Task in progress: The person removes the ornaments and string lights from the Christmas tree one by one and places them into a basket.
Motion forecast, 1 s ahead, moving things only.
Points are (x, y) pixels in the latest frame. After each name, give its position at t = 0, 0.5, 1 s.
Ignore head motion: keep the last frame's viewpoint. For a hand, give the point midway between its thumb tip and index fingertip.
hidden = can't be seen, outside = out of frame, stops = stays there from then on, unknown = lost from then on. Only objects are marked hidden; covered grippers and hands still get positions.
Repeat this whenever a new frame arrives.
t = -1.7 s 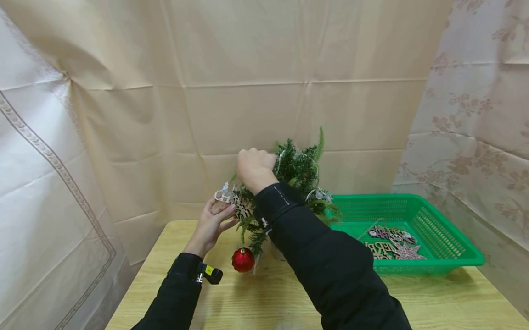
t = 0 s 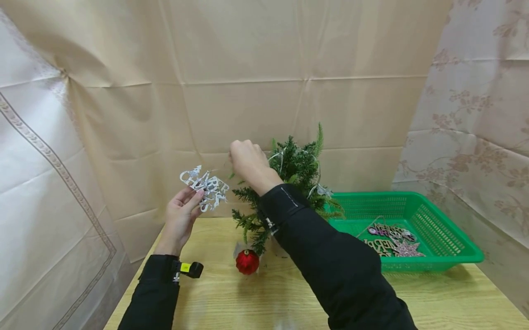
right hand: (237, 159) (221, 158) (226, 161)

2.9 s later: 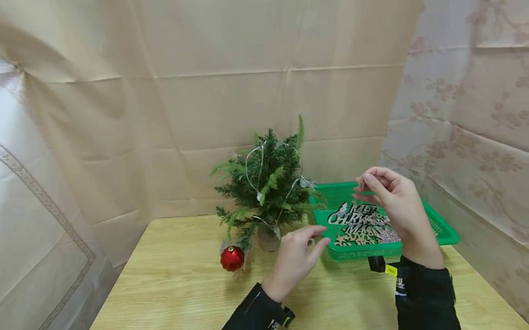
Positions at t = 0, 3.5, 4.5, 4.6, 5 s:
white Merry Christmas ornament: (357, 217) (369, 216) stops
left hand: (330, 236) (340, 247) (252, 235) (241, 233) (224, 240)

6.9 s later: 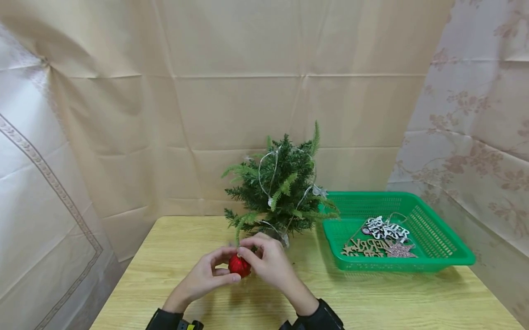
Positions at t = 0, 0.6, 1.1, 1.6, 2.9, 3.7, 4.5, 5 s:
red ball ornament: (240, 266) (238, 260) (235, 257) (238, 261) (247, 255) (321, 246) (384, 221) (378, 214)
left hand: (240, 262) (236, 257) (233, 255) (236, 258) (242, 253) (298, 261) (349, 274) (348, 265)
right hand: (239, 248) (241, 243) (241, 243) (246, 239) (268, 228) (339, 214) (386, 189) (378, 188)

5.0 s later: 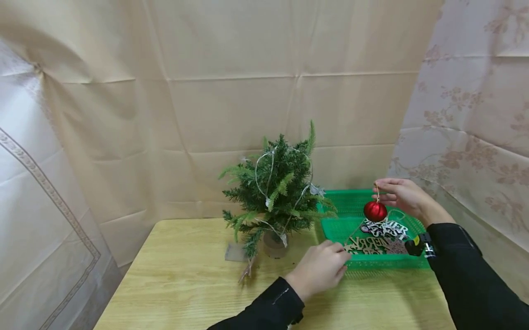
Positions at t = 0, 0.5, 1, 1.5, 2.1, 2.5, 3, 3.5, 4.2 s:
red ball ornament: (375, 212) (365, 221) (349, 223) (347, 223) (345, 219) stops
left hand: (348, 263) (349, 261) (348, 260) (350, 259) (349, 260) (352, 258) (355, 247) (308, 255) (244, 251)
right hand: (375, 186) (365, 199) (353, 205) (354, 208) (354, 213) (347, 209) (331, 197) (336, 204) (295, 258)

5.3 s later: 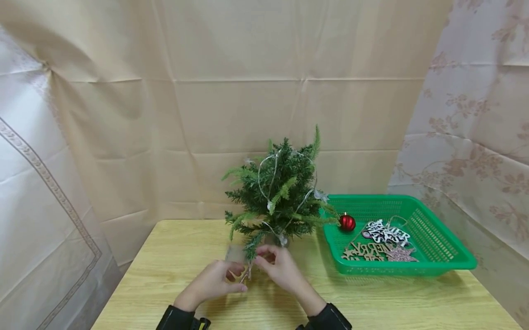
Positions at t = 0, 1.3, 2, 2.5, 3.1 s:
left hand: (249, 279) (239, 265) (236, 264) (232, 271) (230, 274)
right hand: (255, 256) (256, 254) (255, 255) (251, 260) (249, 267)

